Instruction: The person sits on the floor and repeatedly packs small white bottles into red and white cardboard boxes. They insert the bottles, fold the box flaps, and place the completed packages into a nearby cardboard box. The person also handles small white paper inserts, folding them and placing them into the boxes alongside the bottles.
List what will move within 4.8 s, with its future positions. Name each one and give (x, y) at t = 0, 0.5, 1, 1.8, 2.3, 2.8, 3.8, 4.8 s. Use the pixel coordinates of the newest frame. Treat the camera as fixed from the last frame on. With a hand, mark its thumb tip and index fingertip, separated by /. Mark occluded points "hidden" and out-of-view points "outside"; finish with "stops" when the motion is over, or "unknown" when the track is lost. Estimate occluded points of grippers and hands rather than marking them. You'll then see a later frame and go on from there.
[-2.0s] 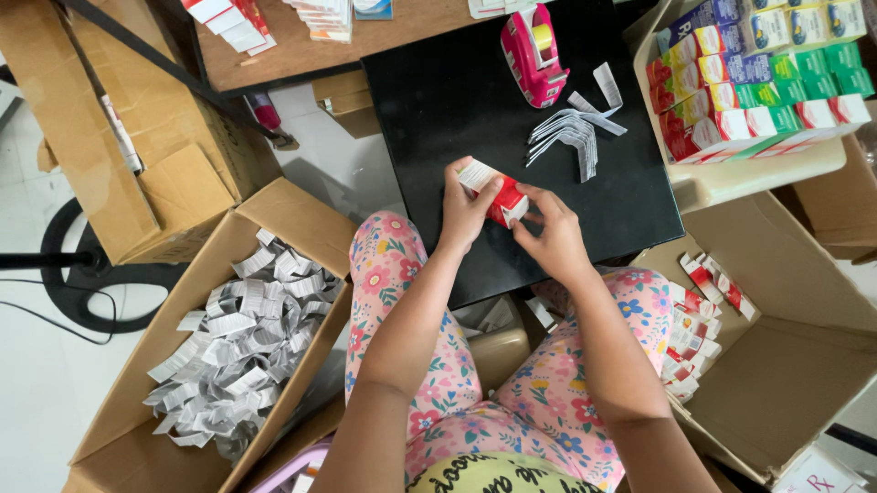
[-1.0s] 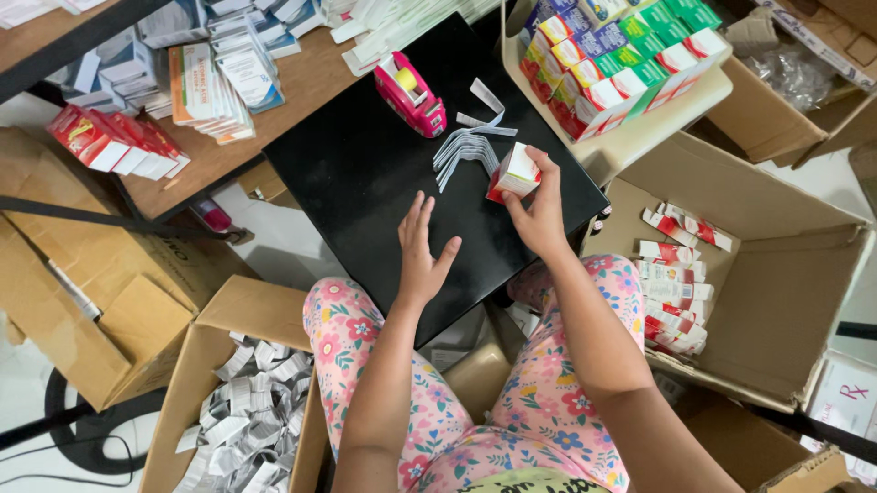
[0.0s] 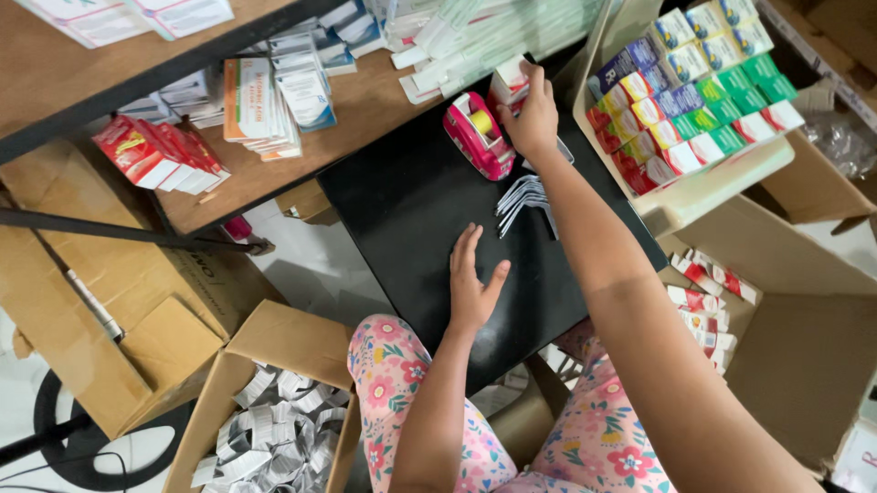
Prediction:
red and white cardboard box: (511, 85) (517, 105) stops
red and white cardboard box: hidden hidden hidden (666, 271) (719, 290) (580, 238) (511, 300) (520, 337)
small white bottle: hidden hidden hidden hidden hidden hidden (555, 261) (521, 266)
left hand: (506, 262)/(478, 228) (537, 270)/(519, 232) (737, 279)/(731, 255) (687, 264)/(667, 235) (719, 314)/(713, 261) (602, 245)/(561, 196) (530, 310)/(482, 273) (532, 335)/(512, 297)
right hand: (499, 108)/(524, 61) (597, 227)/(619, 191) (618, 293)/(618, 285) (642, 279)/(657, 267) (744, 292)/(746, 287) (560, 298)/(559, 287) (549, 274)/(555, 244) (536, 290)/(535, 283)

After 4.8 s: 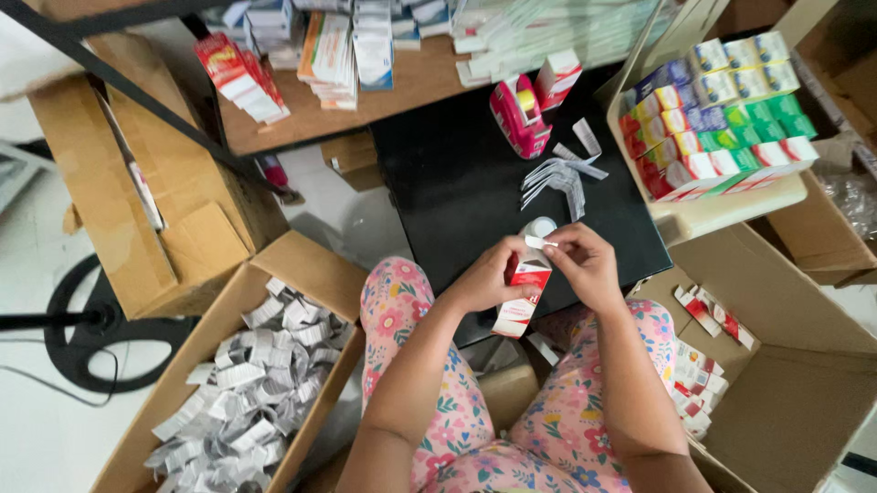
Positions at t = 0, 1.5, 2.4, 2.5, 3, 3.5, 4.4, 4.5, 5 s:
red and white cardboard box: (523, 290) (517, 237) (484, 224) (481, 220) (476, 220) (475, 216) stops
folded white paper insert: hidden hidden hidden hidden hidden (582, 157) (547, 200) (567, 221) (555, 232)
left hand: (535, 292)/(524, 253) (491, 227)/(492, 208) (467, 219)/(469, 204) (476, 221)/(468, 199) (495, 230)/(462, 196) (488, 226)/(461, 195) (541, 257)/(529, 223) (557, 263)/(568, 228) (540, 241)/(545, 213)
right hand: (547, 248)/(548, 241) (511, 259)/(523, 222) (501, 244)/(501, 239) (501, 242)/(503, 241) (560, 223)/(561, 223) (596, 172)/(601, 164) (581, 230)/(583, 227) (579, 230)/(580, 227) (565, 239)/(567, 234)

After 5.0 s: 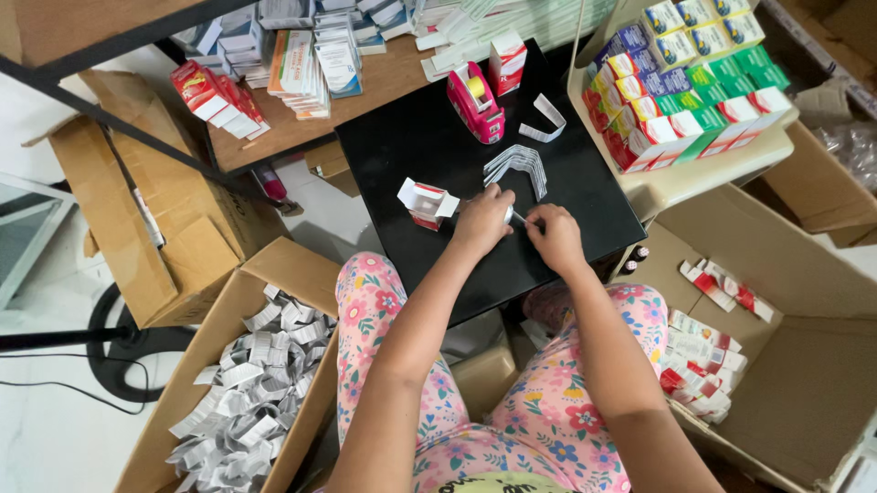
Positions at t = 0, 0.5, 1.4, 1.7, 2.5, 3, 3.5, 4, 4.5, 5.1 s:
small white bottle: (506, 214) (509, 215) (510, 218) (512, 220) (512, 219) (505, 208) (497, 215) (517, 199) (481, 213) (492, 235)
folded white paper insert: (519, 219) (518, 220) (518, 226) (519, 227) (517, 226) (513, 216) (500, 216) (519, 200) (485, 219) (493, 233)
left hand: (507, 230)/(508, 202) (513, 229)/(508, 199) (516, 234)/(508, 199) (506, 234)/(511, 202) (507, 228)/(513, 197) (509, 220)/(514, 194) (510, 213)/(494, 195) (505, 211)/(489, 186) (504, 219)/(487, 203) (497, 235)/(496, 214)
right hand: (530, 224)/(531, 220) (522, 225)/(520, 209) (511, 235)/(516, 208) (506, 233)/(515, 214) (519, 226)/(517, 220) (517, 222)/(517, 210) (508, 239)/(508, 207) (520, 218)/(538, 195) (509, 238)/(510, 211) (506, 237)/(502, 204)

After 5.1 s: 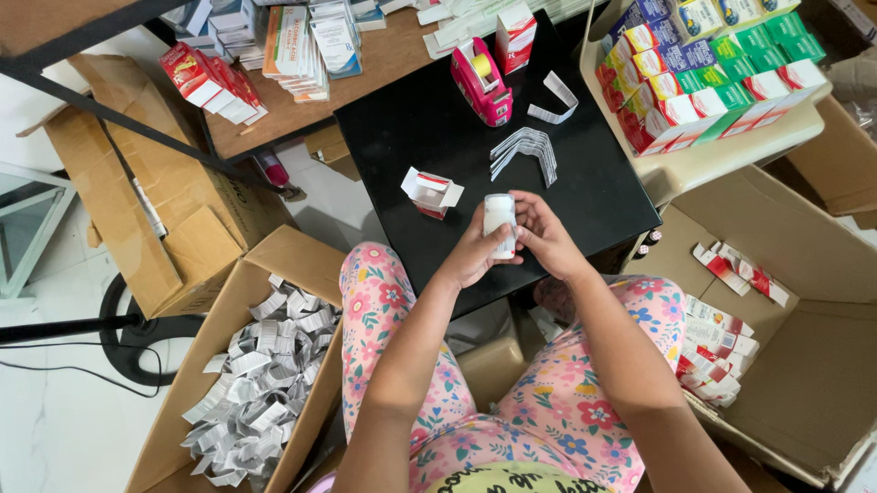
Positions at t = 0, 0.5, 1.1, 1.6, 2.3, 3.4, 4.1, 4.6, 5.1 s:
small white bottle: (500, 225) (502, 221) (506, 220) (512, 223) (521, 231) (523, 220) (525, 222) stops
folded white paper insert: (500, 223) (500, 219) (505, 218) (512, 225) (524, 224) (518, 217) (517, 220) (515, 213) (513, 220)
left hand: (505, 226)/(504, 203) (504, 218)/(500, 201) (507, 234)/(504, 204) (526, 250)/(514, 201) (503, 235)/(498, 191) (511, 225)/(509, 204) (513, 227)/(515, 214) (515, 223)/(515, 217) (512, 218)/(509, 214)
right hand: (514, 228)/(510, 193) (511, 224)/(515, 189) (520, 222)/(523, 223) (517, 233)/(528, 216) (525, 236)/(519, 198) (520, 232)/(520, 210) (519, 233)/(520, 213) stops

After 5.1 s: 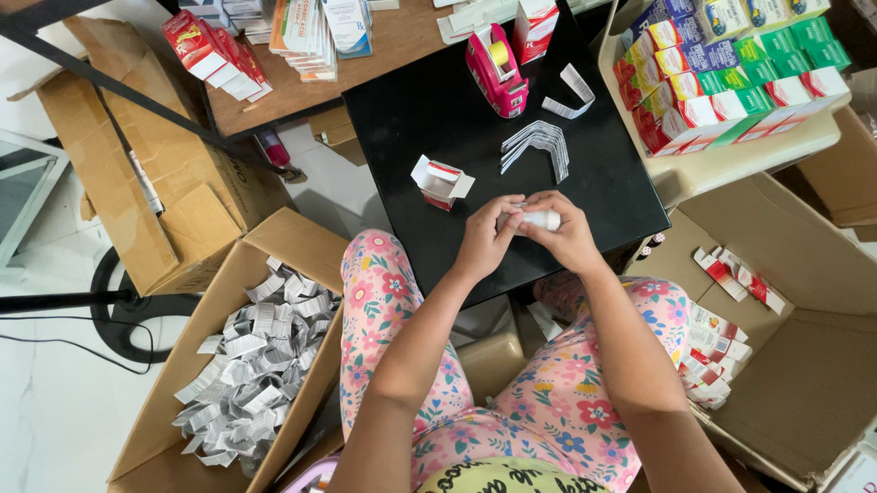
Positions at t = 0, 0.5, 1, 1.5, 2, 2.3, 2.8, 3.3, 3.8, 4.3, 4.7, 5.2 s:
red and white cardboard box: (441, 183) (445, 190) (446, 182) (444, 178) (449, 185) (448, 187) (452, 186) (455, 187) (456, 186) (465, 190) (463, 192) (478, 208)
small white bottle: (537, 220) (522, 221) (465, 179) (446, 176) (447, 185) (449, 185) (454, 185) (456, 183) (449, 190) (462, 190) (462, 189) (468, 212)
folded white paper insert: (522, 215) (526, 220) (453, 182) (438, 181) (440, 194) (442, 194) (447, 192) (447, 194) (445, 198) (452, 195) (453, 195) hidden
left hand: (521, 212)/(519, 209) (462, 202)/(428, 174) (462, 201)/(432, 168) (463, 200)/(430, 165) (467, 197)/(437, 165) (469, 196)/(436, 166) (472, 195)/(442, 167) (475, 199)/(445, 170) (476, 197)/(443, 166) (473, 204)/(451, 159) (474, 204)/(450, 158) (496, 223)/(479, 184)
right hand: (524, 230)/(527, 214) (526, 221)/(528, 208) (458, 183)/(462, 165) (456, 201)/(438, 191) (451, 199)/(436, 187) (452, 200)/(438, 179) (453, 196)/(446, 181) (454, 196)/(446, 180) (463, 202)/(448, 192) (476, 205)/(448, 178) (473, 204)/(449, 181) (489, 226)/(456, 204)

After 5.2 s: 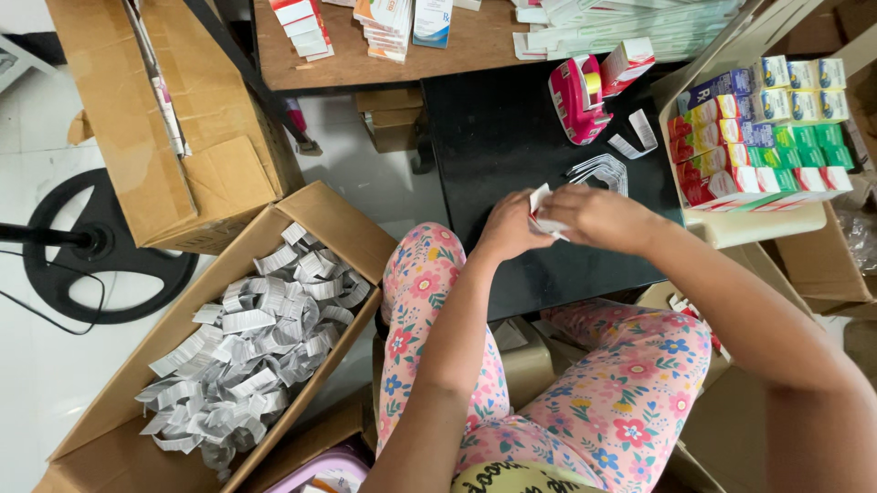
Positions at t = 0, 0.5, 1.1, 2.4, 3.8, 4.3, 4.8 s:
red and white cardboard box: (543, 219) (551, 233) (557, 236) (547, 257) (538, 252) (544, 243) (552, 225)
small white bottle: (550, 222) (557, 237) (556, 229) (561, 217) (577, 221) (575, 215) (573, 198)
left hand: (554, 237)/(547, 197) (555, 258)/(559, 220) (561, 252)/(561, 214) (563, 242)/(570, 202) (552, 249)/(565, 215) (559, 244)/(562, 201) (565, 235)/(561, 192)
right hand: (566, 239)/(540, 211) (575, 256)/(547, 229) (565, 250)/(550, 218) (554, 227)/(557, 208) (575, 237)/(565, 212) (572, 230)/(559, 217) (568, 226)/(556, 216)

